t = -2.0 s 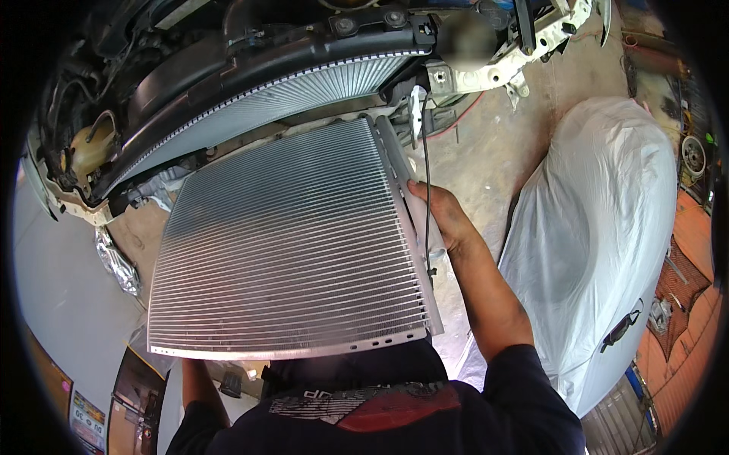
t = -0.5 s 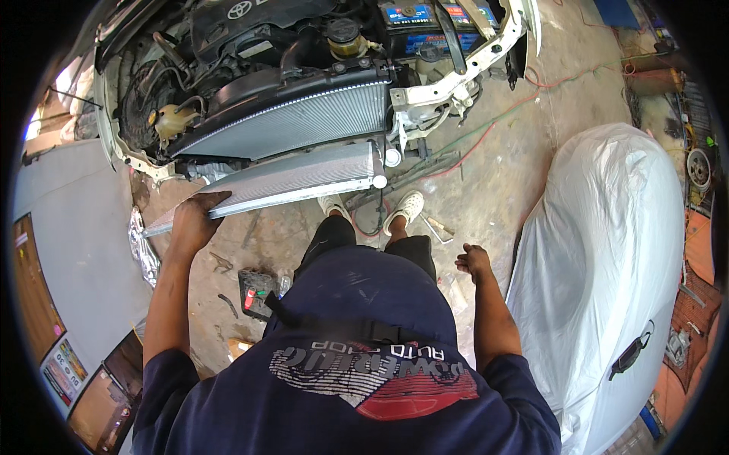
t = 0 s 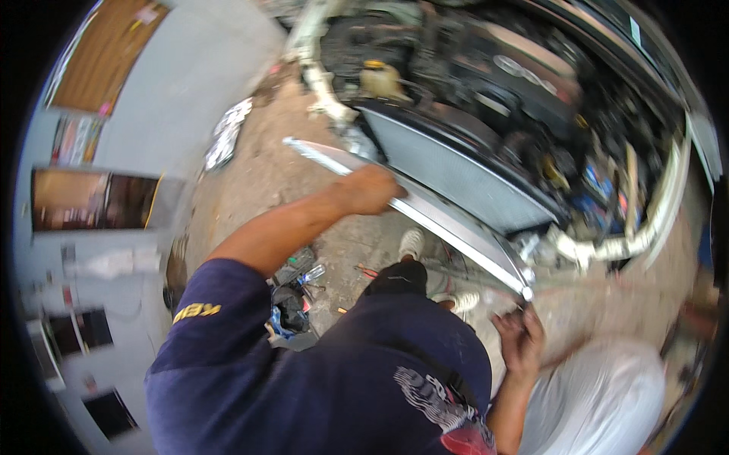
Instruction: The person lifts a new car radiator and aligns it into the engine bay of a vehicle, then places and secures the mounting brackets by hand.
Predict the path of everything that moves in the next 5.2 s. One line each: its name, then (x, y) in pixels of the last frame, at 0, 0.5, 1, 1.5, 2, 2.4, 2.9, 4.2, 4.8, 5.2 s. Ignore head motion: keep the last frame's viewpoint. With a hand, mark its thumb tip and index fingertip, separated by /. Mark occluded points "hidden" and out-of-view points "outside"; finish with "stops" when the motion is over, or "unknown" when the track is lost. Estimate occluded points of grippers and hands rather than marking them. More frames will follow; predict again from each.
silver finned radiator (condenser): (419, 210) (348, 305) (315, 377) (318, 392) (339, 383) (369, 389) (383, 428) (319, 441) (328, 436) (321, 435)
cordless impact driver: hidden hidden (300, 387) (300, 387) (300, 387) (300, 387) (300, 387) (300, 387) (299, 380) (286, 342)
left hand: (382, 206)/(398, 197) (338, 320)/(340, 312) (321, 386)/(317, 383) (326, 400)/(328, 403) (357, 398)/(364, 403) (388, 396)/(403, 404) (400, 440)/(413, 445) outside outside outside
right hand: (527, 316)/(515, 298) (602, 267)/(579, 253) (463, 265)/(462, 266) (337, 234)/(343, 232) (259, 216)/(262, 217) (276, 259)/(278, 259) (285, 308)/(285, 304) (311, 386)/(312, 378) (307, 382)/(305, 371) (291, 342)/(288, 334)

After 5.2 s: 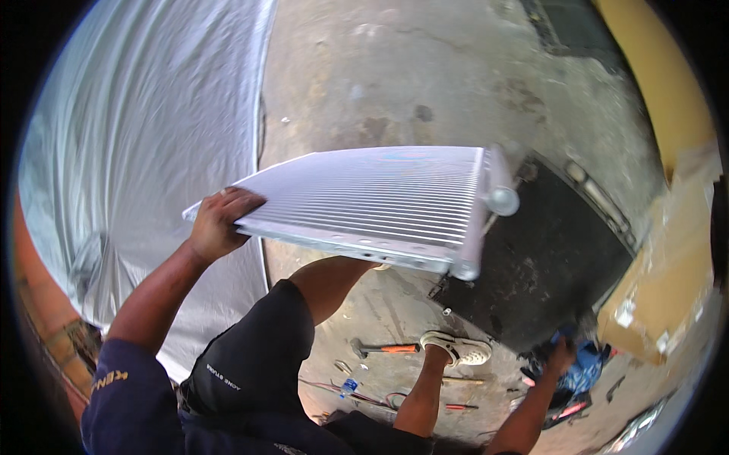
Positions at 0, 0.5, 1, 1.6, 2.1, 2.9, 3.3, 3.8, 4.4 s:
silver finned radiator (condenser): (364, 202) (352, 209) (345, 197) (354, 175) (354, 168) (308, 160) (329, 179) (350, 184) (327, 179)
dirty black condenser with side cylinder: (541, 259) (541, 259) (541, 259) (554, 260) (551, 278) (530, 331) (430, 292) (429, 280) (396, 245)
left hand: (249, 225)/(258, 202) (247, 220)/(255, 196) (246, 218)/(255, 192) (243, 190)/(250, 168) (247, 182)/(253, 164) (259, 171)/(261, 165) (268, 190)/(274, 177) (262, 205)/(277, 184) (262, 200)/(286, 181)
right hand: (561, 333)/(571, 334) (552, 253)/(560, 250) (476, 260)/(490, 256) (480, 232)/(486, 219) (499, 268)/(513, 258) (512, 392)/(530, 374) (414, 300)/(425, 297) (360, 278)/(364, 278) (349, 250)/(354, 247)

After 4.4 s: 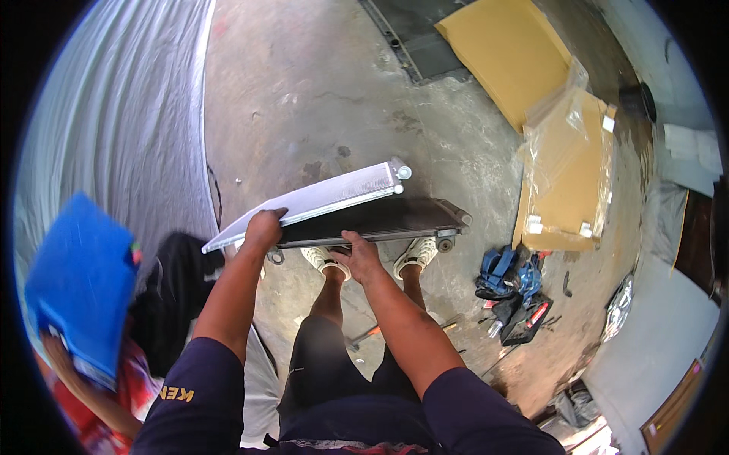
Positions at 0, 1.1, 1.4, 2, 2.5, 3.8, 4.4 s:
silver finned radiator (condenser): (313, 201) (311, 196) (308, 194) (303, 188) (306, 188) (311, 191) (313, 196)
dirty black condenser with side cylinder: (367, 222) (286, 197) (267, 202) (250, 203) (298, 195) (388, 211) (337, 190)
left hand: (275, 224)/(286, 209) (275, 215)/(287, 202) (274, 211)/(286, 198) (271, 200)/(283, 192) (270, 201)/(282, 192) (271, 207)/(281, 197) (274, 217)/(285, 202)
right hand: (345, 231)/(343, 233) (351, 233)/(350, 234) (353, 242)/(352, 242) (354, 249)/(351, 247) (352, 244)/(348, 245) (347, 251)/(346, 250) (352, 253)/(349, 253)

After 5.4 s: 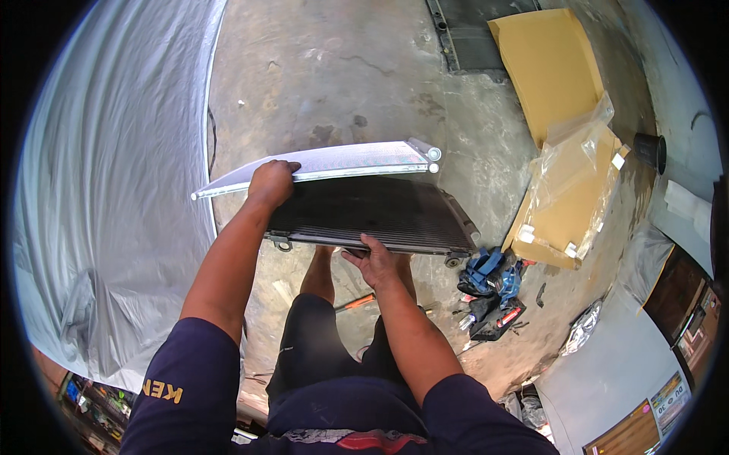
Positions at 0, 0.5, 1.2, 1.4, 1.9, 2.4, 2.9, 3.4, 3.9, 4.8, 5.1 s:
silver finned radiator (condenser): (322, 166) (320, 163) (338, 141) (333, 141) (333, 139) (336, 137) (337, 137) (337, 135) (337, 133) (333, 142) (326, 143)
dirty black condenser with side cylinder: (367, 214) (364, 214) (380, 219) (379, 220) (382, 218) (382, 218) (381, 219) (380, 218) (381, 219) (374, 214) (368, 214)
left hand: (285, 179)/(297, 166) (284, 177)/(296, 164) (273, 155)/(281, 141) (271, 154)/(277, 141) (271, 152)/(275, 138) (273, 149)/(279, 136) (274, 146)/(278, 135) (272, 145)/(276, 135) (273, 144)/(277, 133) (279, 152)/(289, 143) (275, 151)/(288, 145)

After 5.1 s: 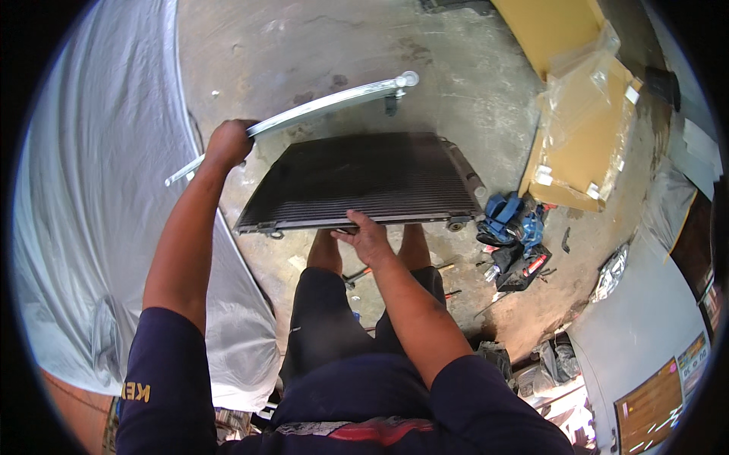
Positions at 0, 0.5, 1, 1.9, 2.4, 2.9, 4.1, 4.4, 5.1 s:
silver finned radiator (condenser): (298, 115) (301, 114) (311, 113) (307, 114) (304, 114) (302, 114) (323, 153) (353, 211) (409, 330)
dirty black condenser with side cylinder: (359, 180) (359, 182) (364, 182) (409, 206) (565, 200) (564, 145) (539, 128) stops
left hand: (246, 137)/(260, 126) (247, 135)/(260, 123) (248, 140)/(258, 126) (244, 142)/(251, 126) (240, 144)/(245, 127) (229, 153)/(228, 140) (274, 164)/(270, 145) (262, 213)/(264, 184) (398, 337)/(416, 322)
right hand: (350, 211)/(347, 210) (352, 210)/(348, 206) (348, 210)/(346, 209) (457, 234)/(446, 221) (592, 209)/(591, 203) (588, 132)/(592, 141) (354, 342)/(359, 336) (290, 333)/(287, 332) (281, 347)/(279, 343)

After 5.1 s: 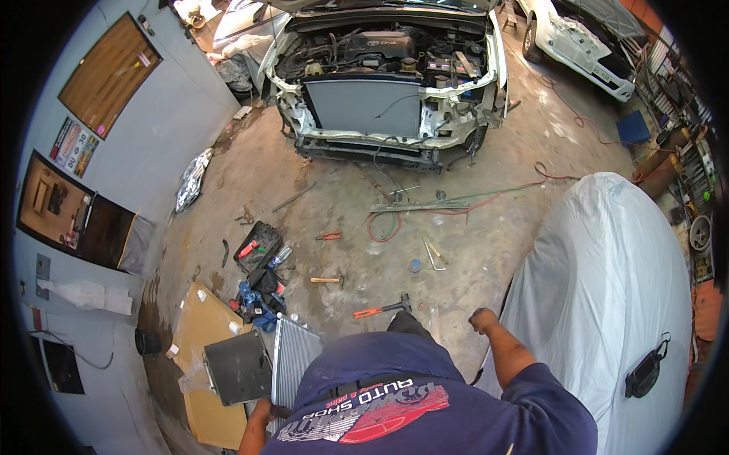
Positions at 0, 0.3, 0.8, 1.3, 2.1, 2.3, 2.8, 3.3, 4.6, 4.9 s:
silver finned radiator (condenser): (296, 364) (278, 318) (274, 218) (277, 146) (313, 108) (316, 106) (311, 97) (325, 83) (365, 76) (365, 78)
thin black cable: (393, 105) (393, 105) (393, 105) (393, 105) (393, 105) (393, 105) (393, 105) (416, 129) (429, 114) hidden
left hand: (281, 408)/(273, 407) (268, 360)/(260, 357) (246, 239)/(242, 232) (245, 146)/(242, 142) (275, 105)/(276, 106) (278, 102)/(279, 103) (270, 89)/(271, 89) (288, 73)/(286, 72) (332, 67)/(335, 64) (333, 71)/(340, 68)
right hand: (470, 324)/(472, 325) (475, 327)/(472, 321) (435, 294)/(435, 290) (421, 243)/(426, 244) (382, 226)/(386, 229) (386, 214)/(389, 218) (386, 130)/(388, 124) (401, 146)/(404, 149) (433, 125)/(436, 126) (435, 129)/(438, 131)

